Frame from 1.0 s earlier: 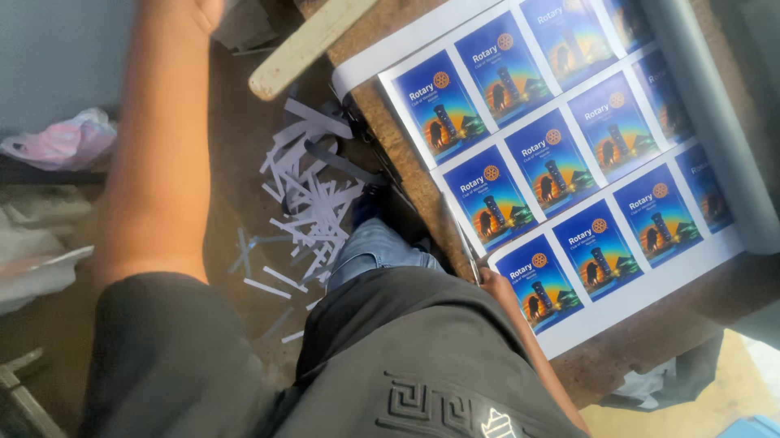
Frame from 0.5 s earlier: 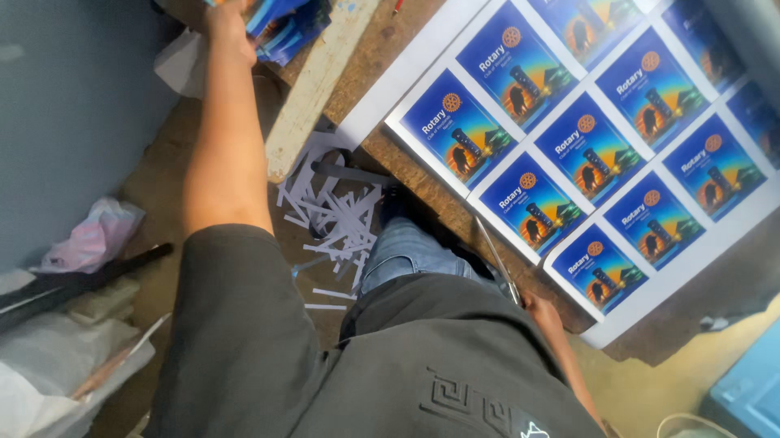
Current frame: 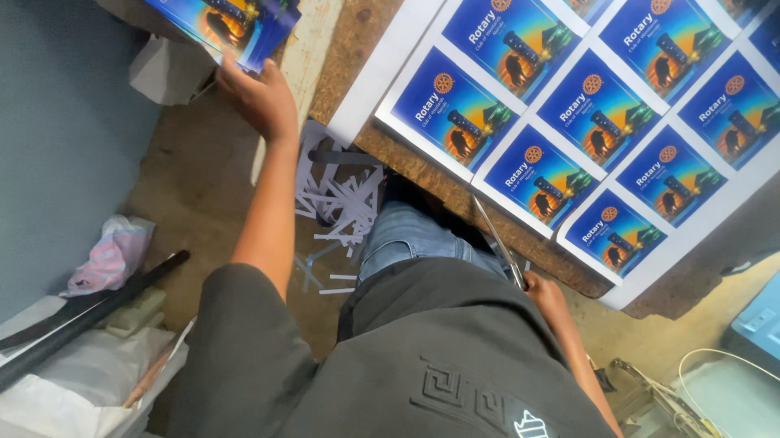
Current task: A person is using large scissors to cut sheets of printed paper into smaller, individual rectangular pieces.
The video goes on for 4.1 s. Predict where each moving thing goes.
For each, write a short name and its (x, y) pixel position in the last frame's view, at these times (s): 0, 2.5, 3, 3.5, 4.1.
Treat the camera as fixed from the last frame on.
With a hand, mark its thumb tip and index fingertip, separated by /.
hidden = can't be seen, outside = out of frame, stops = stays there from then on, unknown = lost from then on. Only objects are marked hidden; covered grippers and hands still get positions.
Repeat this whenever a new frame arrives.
large metal scissors: (502, 248) (615, 251) (616, 266) (620, 265) (661, 319)
right hand: (516, 286)/(532, 292) (625, 286)/(631, 274) (631, 297)/(636, 286) (643, 293)/(651, 283) (684, 349)/(689, 344)

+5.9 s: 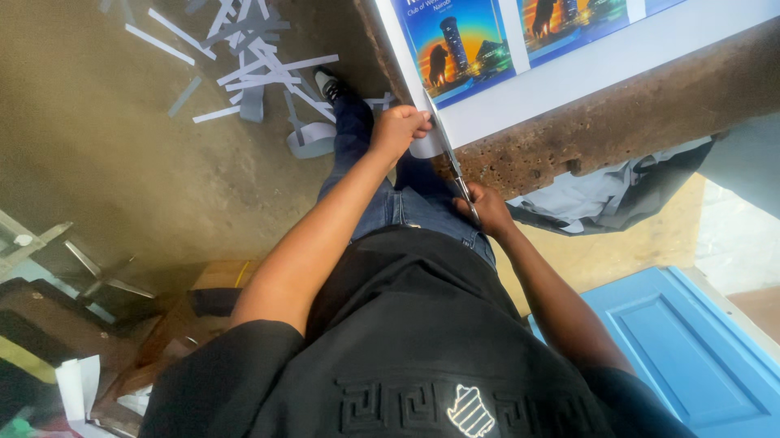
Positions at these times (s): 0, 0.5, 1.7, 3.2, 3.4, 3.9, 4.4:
large metal scissors: (452, 161) (447, 149) (439, 131) (435, 115) (436, 111) (434, 111) (428, 99)
white paper strip: hidden hidden (411, 82) (407, 67) (412, 74) (407, 65) (403, 61)
left hand: (430, 114)/(429, 121) (429, 118)/(428, 123) (432, 117)/(423, 125) (425, 109)/(417, 114) (404, 74)/(402, 76) (392, 48)/(395, 52) (396, 59)/(396, 59)
right hand: (451, 202)/(461, 202) (447, 190)/(458, 189) (431, 172)/(444, 173) (418, 153)/(435, 157) (426, 152)/(441, 155) (431, 145)/(443, 151) (423, 136)/(436, 138)

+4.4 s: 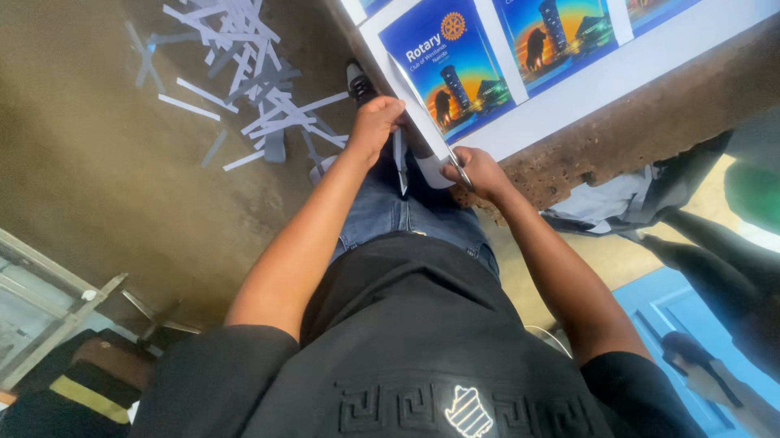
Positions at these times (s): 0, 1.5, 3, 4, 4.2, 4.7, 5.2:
large metal scissors: (440, 136) (428, 119) (474, 200) (476, 227) (450, 213) (433, 209) (504, 223)
left hand: (406, 106)/(406, 106) (407, 107)/(406, 107) (299, 127)/(297, 123) (313, 100)/(316, 95) (273, 86)/(276, 84) (269, 69)/(273, 67) (312, 81)/(315, 76)
right hand: (440, 171)/(451, 170) (424, 147)/(429, 143) (477, 236)/(489, 234) (450, 259)/(457, 264) (426, 247)/(434, 255) (401, 244)/(411, 251) (470, 250)/(473, 255)

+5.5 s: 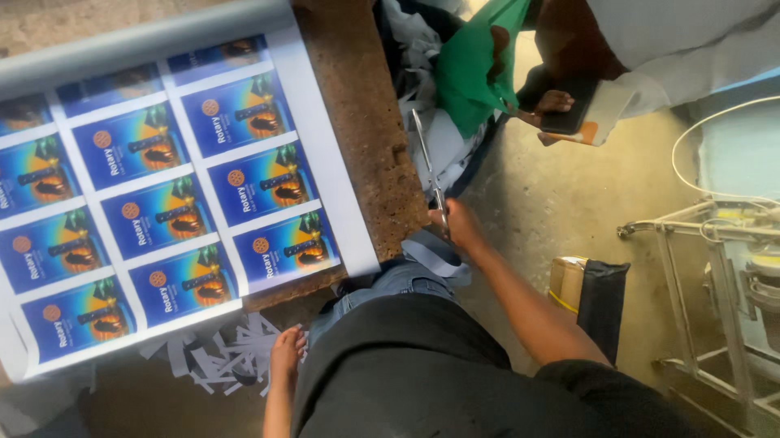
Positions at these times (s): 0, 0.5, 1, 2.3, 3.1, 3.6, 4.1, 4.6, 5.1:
large metal scissors: (434, 180) (402, 201) (358, 231) (283, 291) (284, 292) (285, 292) (276, 295) (265, 296) (260, 299)
white paper strip: hidden hidden hidden (224, 314) (219, 317) (214, 318) stops
left hand: (293, 331)/(298, 328) (278, 299)/(281, 298) (289, 293)/(289, 292) (248, 305)/(256, 305) (242, 309)/(251, 308) (238, 311)/(248, 309) stops
right hand: (428, 214)/(437, 221) (410, 234)/(421, 237) (383, 257)/(397, 245) (298, 302)/(308, 291) (302, 296)/(305, 294) (303, 297)/(306, 294) (295, 298)/(300, 292) (289, 298)/(295, 292) (284, 301)/(289, 293)

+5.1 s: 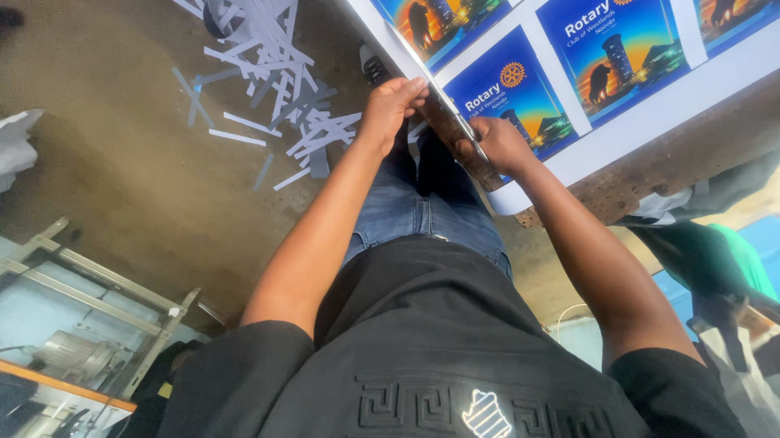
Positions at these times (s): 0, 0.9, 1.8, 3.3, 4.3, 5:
large metal scissors: (447, 106) (432, 84) (416, 64) (405, 43) (397, 32) (394, 31)
white paper strip: (388, 41) (386, 39) (369, 22) (363, 11) (355, 8) (287, 22)
left hand: (421, 81)/(425, 89) (423, 81)/(422, 91) (423, 87)/(423, 96) (422, 84)/(415, 103) (419, 86)/(415, 103) (326, 100)/(329, 105)
right hand: (463, 147)/(472, 147) (440, 131)/(455, 127) (419, 109)/(434, 108) (414, 90)/(420, 79) (411, 80)/(415, 74) (406, 79)/(410, 69)

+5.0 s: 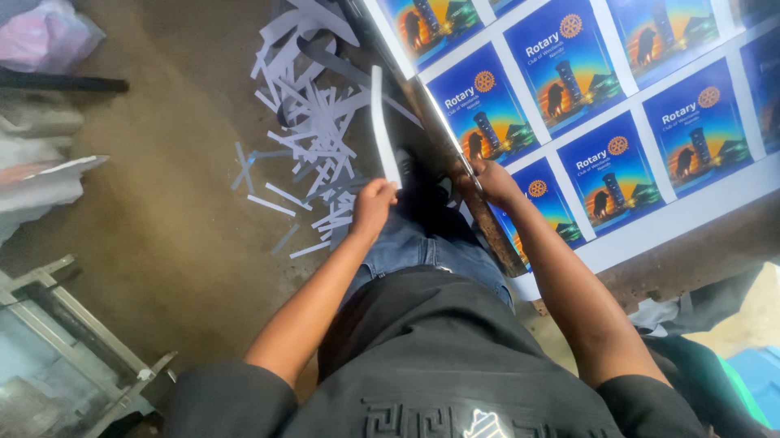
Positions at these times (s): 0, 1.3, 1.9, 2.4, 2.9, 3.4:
large metal scissors: (456, 146) (450, 140) (450, 136) (441, 116) (438, 112) (435, 106)
left hand: (396, 184)/(396, 188) (412, 84)/(410, 91) (412, 82)/(411, 88) (413, 78)/(410, 85) stops
right hand: (460, 179)/(462, 172) (452, 171)/(459, 169) (450, 168)/(459, 166) (441, 144)/(450, 144) (442, 146)/(451, 145) (438, 133)/(444, 134)

